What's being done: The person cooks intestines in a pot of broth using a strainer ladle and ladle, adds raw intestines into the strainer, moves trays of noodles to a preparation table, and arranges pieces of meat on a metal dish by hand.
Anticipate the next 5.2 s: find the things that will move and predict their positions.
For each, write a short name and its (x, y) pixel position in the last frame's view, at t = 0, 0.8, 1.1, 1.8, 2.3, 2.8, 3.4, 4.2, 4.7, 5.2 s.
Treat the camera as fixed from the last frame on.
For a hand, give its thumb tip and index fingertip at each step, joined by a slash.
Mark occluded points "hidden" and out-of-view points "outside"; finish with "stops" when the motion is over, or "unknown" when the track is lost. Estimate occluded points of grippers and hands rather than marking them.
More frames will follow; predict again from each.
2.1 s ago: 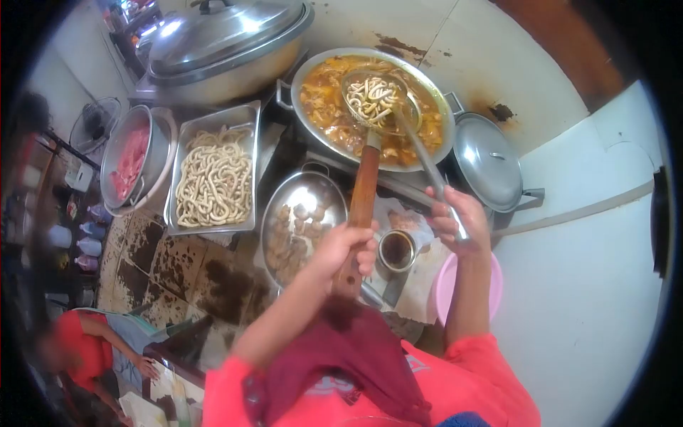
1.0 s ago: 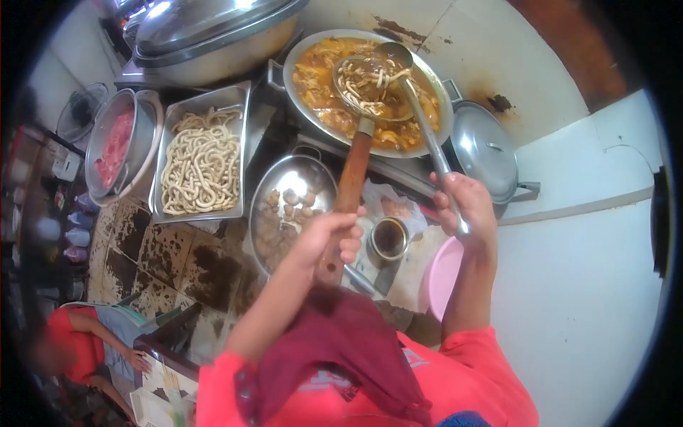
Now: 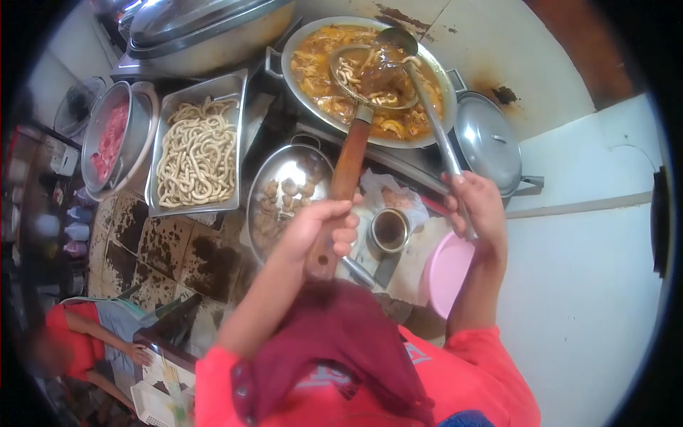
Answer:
long metal ladle: (435, 126) (438, 145) (449, 122) (435, 143) (428, 114) (432, 141) (422, 120) (450, 134) (425, 138) (436, 147)
small batch of pale intestines: (361, 74) (366, 74) (363, 78) (372, 71) (367, 73) (367, 67) (364, 75) (367, 76) (386, 72) (372, 68)
right hand: (457, 176)/(445, 182) (472, 172)/(447, 177) (460, 184)/(452, 189) (465, 172)/(442, 178) (432, 173)/(438, 172) (460, 172)/(440, 176) (425, 179)/(429, 185) (460, 203)/(452, 196) (432, 198)/(437, 191) (461, 167)/(442, 166)

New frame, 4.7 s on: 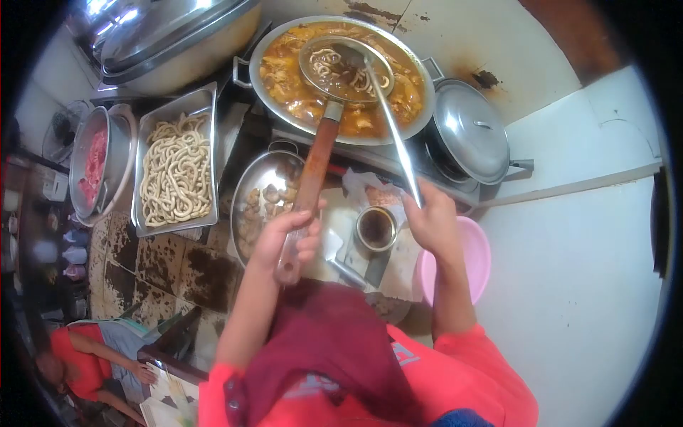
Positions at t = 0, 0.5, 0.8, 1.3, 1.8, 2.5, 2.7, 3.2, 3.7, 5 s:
long metal ladle: (395, 133) (405, 142) (407, 121) (384, 132) (414, 126) (407, 139) (416, 127) (431, 113) (413, 124) (410, 138)
small batch of pale intestines: (347, 69) (331, 66) (331, 70) (327, 68) (335, 70) (331, 71) (340, 66) (337, 76) (352, 62) (335, 67)
left hand: (305, 213)/(323, 203) (307, 209)/(324, 201) (305, 209)/(324, 200) (307, 208)/(324, 200) (294, 206)/(320, 200) (300, 206)/(325, 201) (301, 209)/(329, 202) (320, 232)/(332, 213) (326, 243)/(330, 219) (333, 209)/(342, 199)
right hand: (408, 195)/(413, 187) (435, 160)/(414, 161) (421, 175)/(415, 184) (408, 159)/(391, 162) (428, 181)/(422, 185) (443, 164)/(420, 166) (437, 170)/(423, 176) (428, 170)/(426, 168) (411, 171)/(410, 176) (444, 167)/(418, 166)

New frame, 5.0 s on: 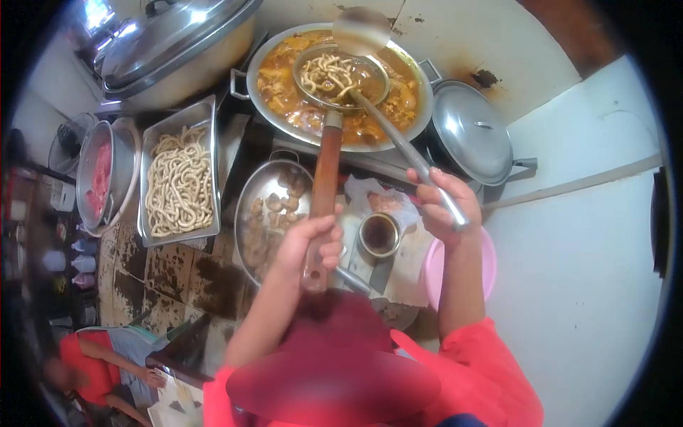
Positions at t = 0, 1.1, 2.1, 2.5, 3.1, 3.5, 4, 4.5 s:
wire strainer with wooden handle: (333, 128) (332, 128) (331, 127) (331, 127) (331, 127) (331, 127) (336, 125) (350, 127)
long metal ladle: (402, 144) (377, 121) (405, 115) (403, 125) (416, 139) (415, 134) (406, 125) (408, 139)
small batch of pale intestines: (328, 76) (328, 70) (333, 77) (333, 77) (333, 77) (333, 77) (341, 75) (360, 75)
left hand: (327, 218)/(337, 208) (318, 222)/(335, 214) (302, 217)/(300, 201) (193, 190)/(195, 184) (185, 174)/(181, 158) (181, 127)/(168, 112) (338, 201)/(351, 203) (360, 228)/(363, 220)
right hand: (438, 171)/(412, 172) (400, 181)/(402, 170) (410, 183)/(408, 181) (411, 193)/(404, 185) (421, 214)/(414, 203) (422, 212)/(417, 199) (411, 174)/(405, 172) (421, 200)/(397, 201)

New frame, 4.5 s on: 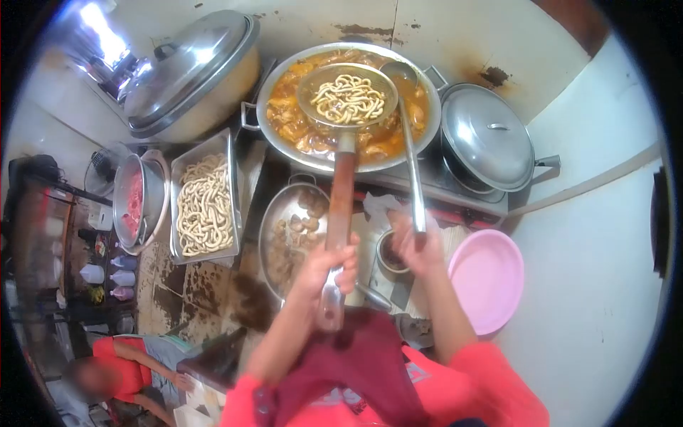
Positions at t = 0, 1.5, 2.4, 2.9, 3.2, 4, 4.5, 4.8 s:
wire strainer with wooden handle: (346, 151) (294, 196) (221, 213) (350, 153) (349, 150) hidden hidden hidden
rectangular steel tray of intestines: (205, 201) (191, 213) (189, 233) (199, 285) (194, 349) (166, 408) (170, 389) (176, 388)
small batch of pale intestines: (348, 98) (279, 109) hidden hidden hidden hidden hidden hidden
left hand: (349, 250)/(356, 241) (188, 258)/(196, 249) (194, 278)/(199, 266) (219, 328)/(218, 314) (232, 384)/(225, 371) (195, 423)/(192, 414) outside outside
right hand: (429, 215)/(404, 218) (272, 282)/(273, 269) (235, 324)/(234, 301) (340, 218)/(340, 199) (349, 176)/(335, 178) (173, 392)/(164, 382) (163, 366)/(161, 364) (169, 365)/(168, 364)

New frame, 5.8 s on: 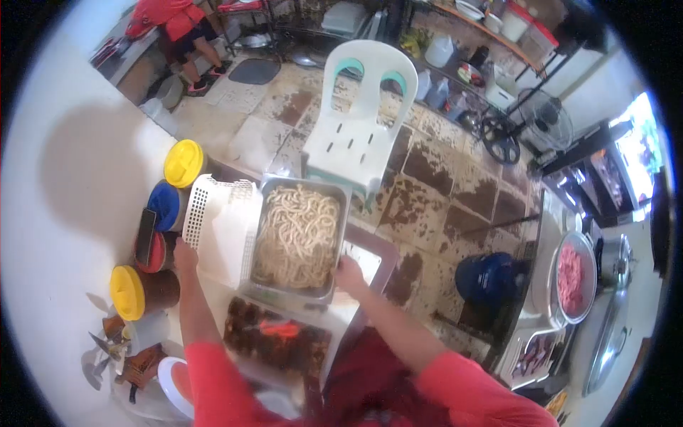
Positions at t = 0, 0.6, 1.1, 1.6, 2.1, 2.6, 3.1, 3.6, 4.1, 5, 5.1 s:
left hand: (187, 246)/(184, 241) (226, 246)/(214, 233) (453, 324)/(456, 305) (459, 411)/(463, 407) (480, 414)/(488, 410) (481, 409)/(487, 408) (481, 409)/(486, 407) (484, 385)/(488, 382) (463, 357)/(468, 351) (371, 406)/(368, 397) (371, 404)/(368, 396)
right hand: (333, 269)/(337, 265) (423, 334)/(424, 332) (452, 395)/(450, 394) outside outside/(468, 426) (459, 426)/(459, 423) (464, 426)/(467, 425) outside outside (470, 405)/(470, 401) (466, 407)/(467, 404)

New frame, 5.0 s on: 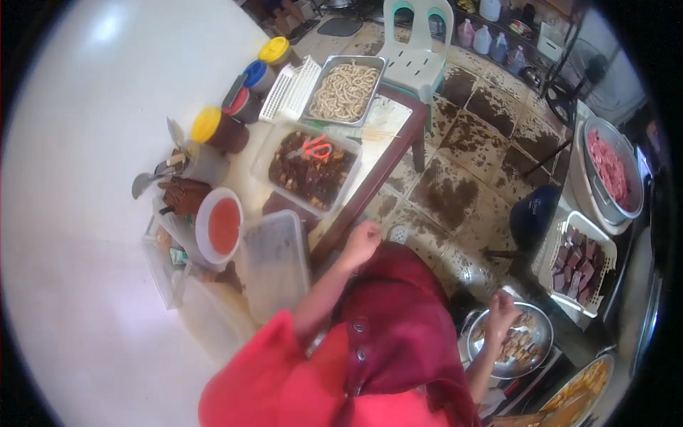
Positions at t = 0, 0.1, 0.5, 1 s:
left hand: (376, 237)/(376, 226) (376, 232)/(375, 221) (368, 210)/(369, 203) (346, 179)/(347, 173)
right hand: (496, 296)/(497, 292) (491, 295)/(493, 293) (484, 267)/(486, 263) (453, 234)/(458, 230)

